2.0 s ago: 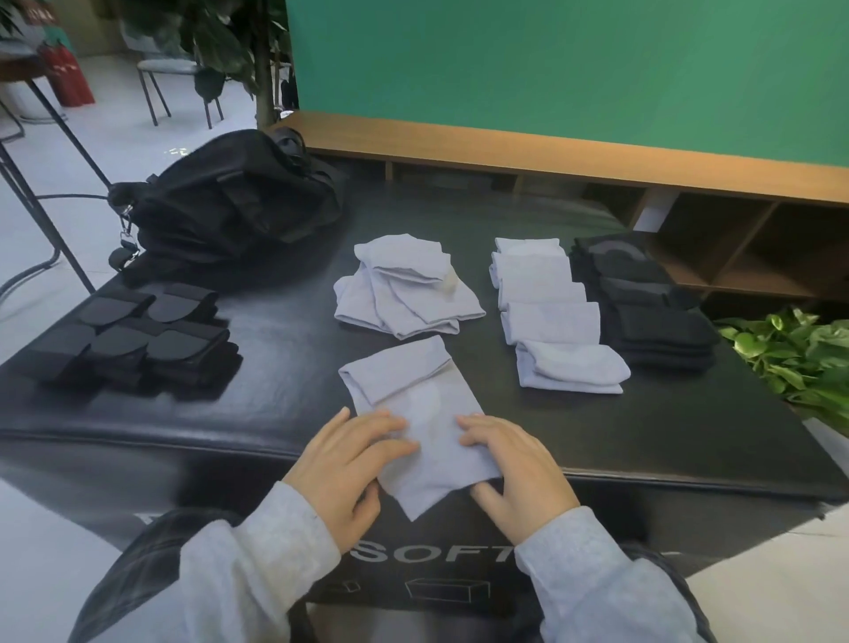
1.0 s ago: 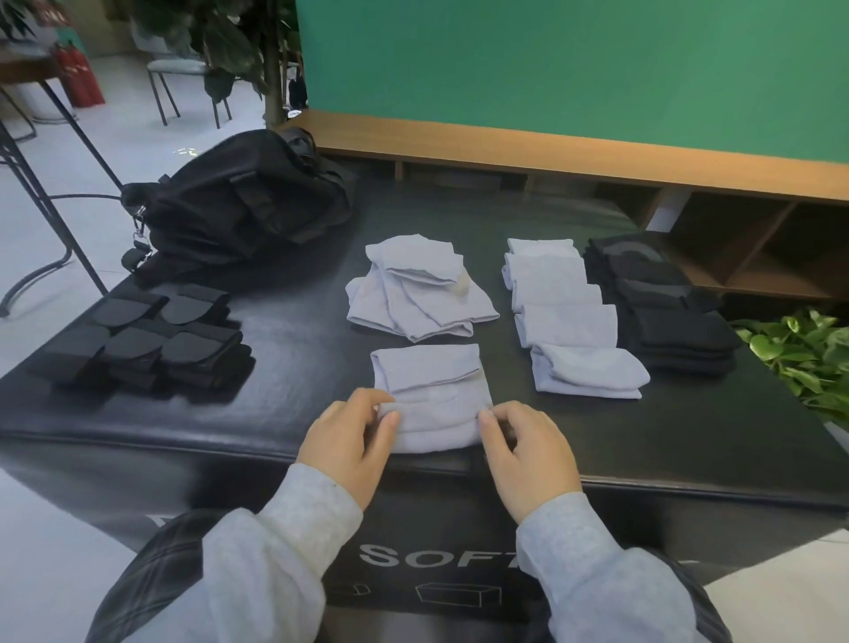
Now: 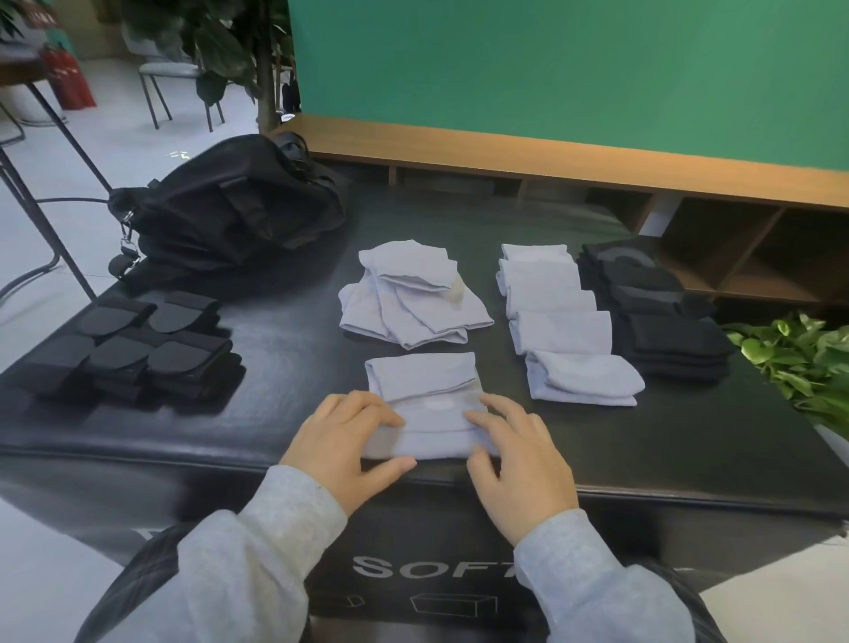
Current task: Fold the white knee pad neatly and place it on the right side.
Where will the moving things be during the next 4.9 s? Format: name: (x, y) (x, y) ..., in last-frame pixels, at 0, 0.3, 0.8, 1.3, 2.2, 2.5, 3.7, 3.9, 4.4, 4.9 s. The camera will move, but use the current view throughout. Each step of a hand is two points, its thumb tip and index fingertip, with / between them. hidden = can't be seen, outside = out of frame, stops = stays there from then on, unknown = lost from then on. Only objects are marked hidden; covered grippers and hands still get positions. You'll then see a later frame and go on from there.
white knee pad: (426, 406) (426, 402) (423, 399) (426, 400) (424, 389) (424, 408) (575, 422) (577, 420) (601, 425) (601, 425)
left hand: (410, 455)/(400, 426) (377, 442)/(397, 402) (402, 411)/(393, 412) (392, 386)/(386, 401) (372, 365)/(378, 366) (394, 391)/(399, 390) (544, 418)/(555, 389) (549, 416)/(557, 395) (426, 346)/(413, 322) (437, 312)/(423, 291)
right hand: (473, 436)/(461, 400) (468, 437)/(460, 389) (457, 413)/(466, 423) (459, 420)/(453, 419) (476, 381)/(470, 368) (447, 414)/(437, 404) (606, 445)/(589, 418) (579, 447)/(570, 416) (480, 380)/(466, 337) (456, 368)/(447, 339)

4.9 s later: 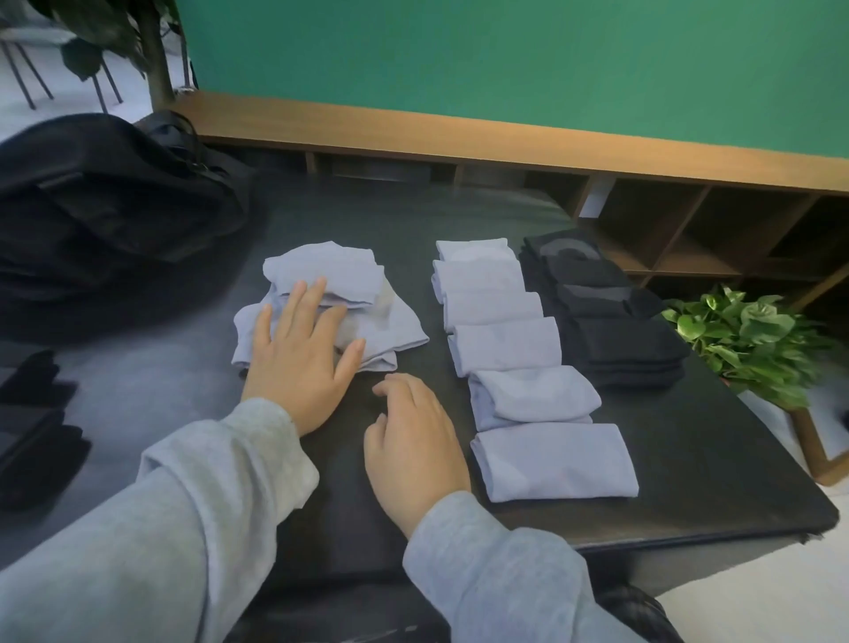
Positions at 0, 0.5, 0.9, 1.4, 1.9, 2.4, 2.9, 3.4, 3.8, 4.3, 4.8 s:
white knee pad: (345, 290) (345, 288) (353, 323) (363, 367) (365, 382) (357, 403) (359, 404) (358, 399) (356, 410) (354, 406) (352, 382)
left hand: (357, 339)/(342, 309) (350, 333)/(320, 296) (344, 406)/(345, 369) (314, 455)/(325, 416) (321, 447)/(327, 442) (302, 434)/(287, 428) (301, 421)/(279, 424) (308, 447)/(316, 448) (352, 495)/(344, 455) (350, 501)/(337, 462) (329, 446)/(344, 430)
right hand: (384, 409)/(372, 371) (381, 409)/(370, 375) (383, 397)/(419, 327) (394, 426)/(383, 402) (385, 449)/(382, 443) (389, 425)/(400, 429) (392, 420)/(397, 405) (387, 452)/(381, 450) (379, 472)/(358, 450) (387, 488)/(366, 448) (341, 483)/(343, 417)

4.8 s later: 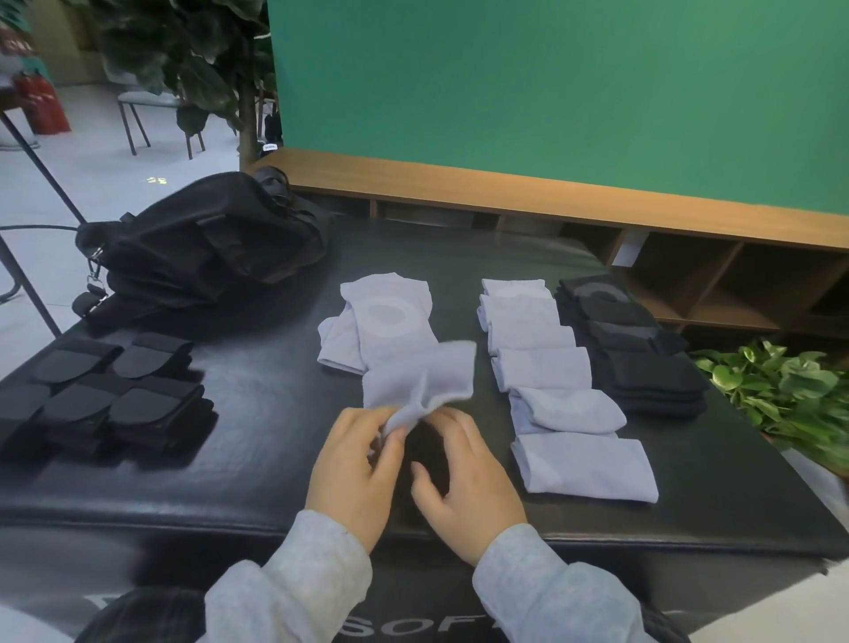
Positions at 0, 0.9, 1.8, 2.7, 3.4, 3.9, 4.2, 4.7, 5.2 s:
white knee pad: (417, 384) (389, 365) (449, 386) (397, 408) (361, 436) (351, 436) (341, 431) (348, 433) (350, 434)
left hand: (401, 429)/(413, 417) (394, 435)/(422, 380) (432, 455)/(448, 427) (382, 453)/(385, 428) (380, 499)/(397, 462) (404, 477)/(398, 500) (357, 437)/(350, 448) (346, 479)/(357, 446) (374, 503)/(362, 471)
right hand: (408, 460)/(411, 409) (428, 450)/(410, 401) (442, 441)/(454, 384) (421, 442)/(424, 407) (431, 458)/(418, 459) (454, 444)/(455, 409) (408, 456)/(421, 395) (409, 410)/(409, 421) (415, 437)/(394, 426)

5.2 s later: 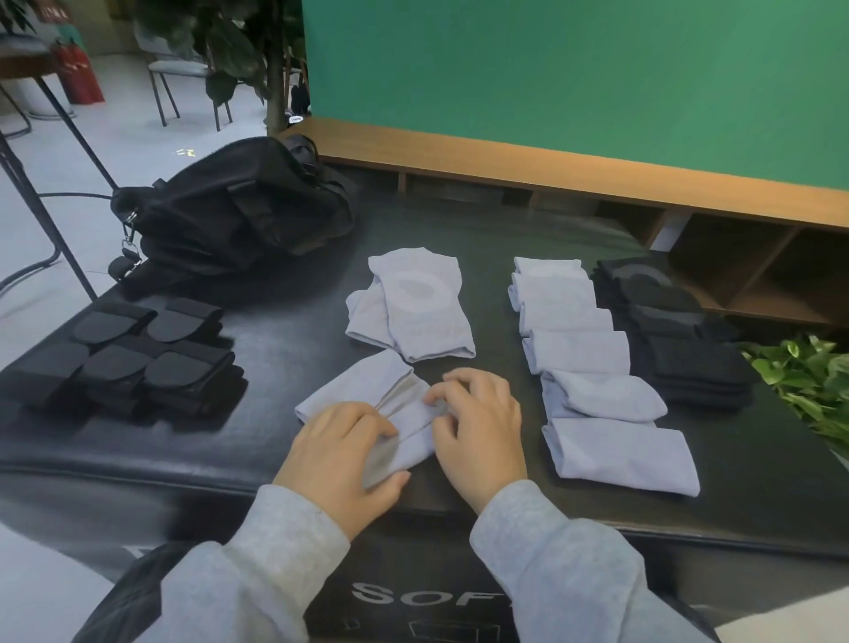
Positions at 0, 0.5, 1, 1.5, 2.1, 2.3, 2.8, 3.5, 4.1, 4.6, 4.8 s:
white knee pad: (379, 407) (370, 409) (378, 413) (373, 405) (382, 409) (422, 402) (503, 365) (565, 277) (545, 268) (556, 257) (556, 257)
left hand: (403, 477)/(391, 445) (361, 444)/(362, 437) (352, 415)/(342, 411) (332, 382)/(326, 393) (348, 382)/(355, 379) (406, 369)/(420, 370) (450, 353)/(487, 346) (529, 269)/(548, 260) (522, 261)/(535, 261) (460, 217)/(494, 227) (399, 263)/(421, 254)
right hand: (445, 414)/(423, 402) (422, 440)/(411, 420) (415, 428)/(417, 420) (415, 381)/(427, 395) (416, 394)/(423, 340) (412, 393)/(420, 341) (516, 346)/(509, 343) (605, 262)/(586, 272) (580, 263)/(561, 260) (571, 243)/(549, 238) (527, 264)/(512, 250)

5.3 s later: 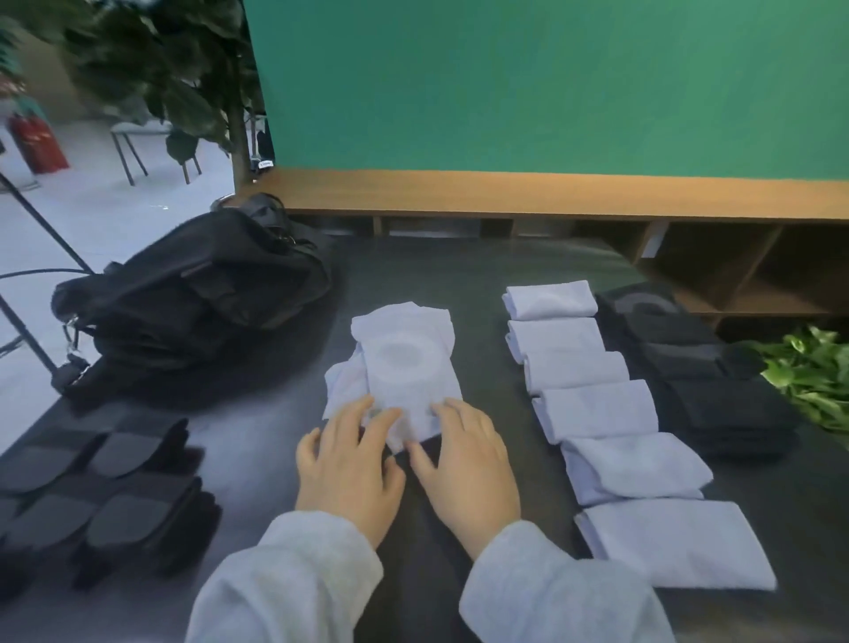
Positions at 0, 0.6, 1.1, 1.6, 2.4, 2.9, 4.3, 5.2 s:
white knee pad: (405, 367) (410, 395) (415, 413) (420, 434) (418, 435) (452, 464) (378, 510) (370, 530)
left hand: (388, 468)/(400, 417) (430, 490)/(429, 424) (422, 510)/(426, 495) (395, 480)/(392, 475) (391, 513)/(392, 507) (398, 503)/(387, 511) outside/(418, 614) outside
right hand: (411, 430)/(430, 392) (455, 462)/(444, 460) (455, 500)/(455, 489) (466, 483)/(473, 484) (454, 497)/(446, 463) (456, 517)/(447, 506) (466, 616)/(448, 592) outside/(433, 631)

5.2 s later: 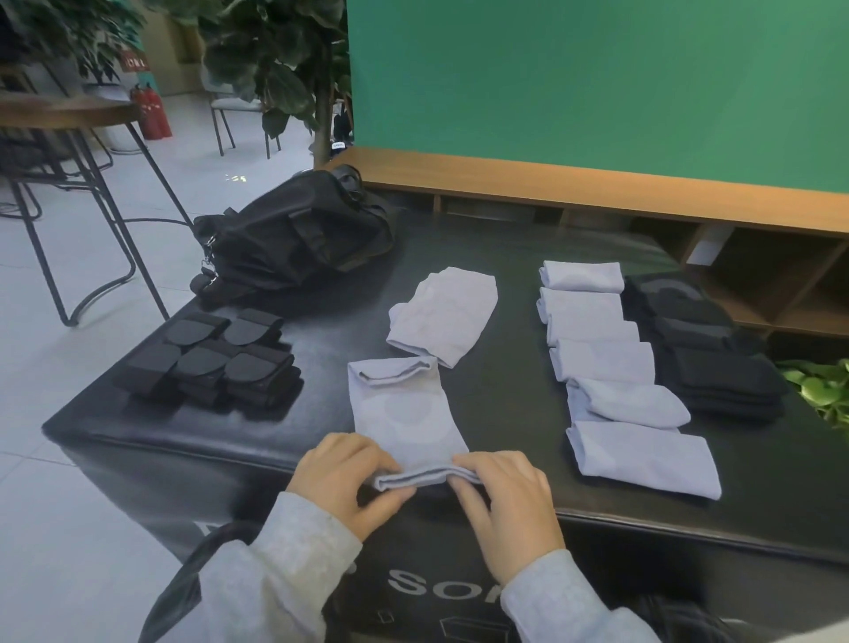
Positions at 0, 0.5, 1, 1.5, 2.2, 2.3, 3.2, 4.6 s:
left hand: (407, 485)/(395, 474) (396, 432)/(365, 467) (384, 415)/(366, 431) (369, 424)/(362, 419) (388, 498)/(389, 442) (385, 490)/(386, 444) (380, 427)/(378, 444) (382, 403)/(377, 413)
right hand: (446, 478)/(446, 469) (449, 429)/(463, 442) (446, 401)/(460, 423) (445, 416)/(445, 411) (446, 445)/(434, 437) (447, 440)/(439, 439) (441, 431)/(447, 426) (437, 425)/(435, 415)

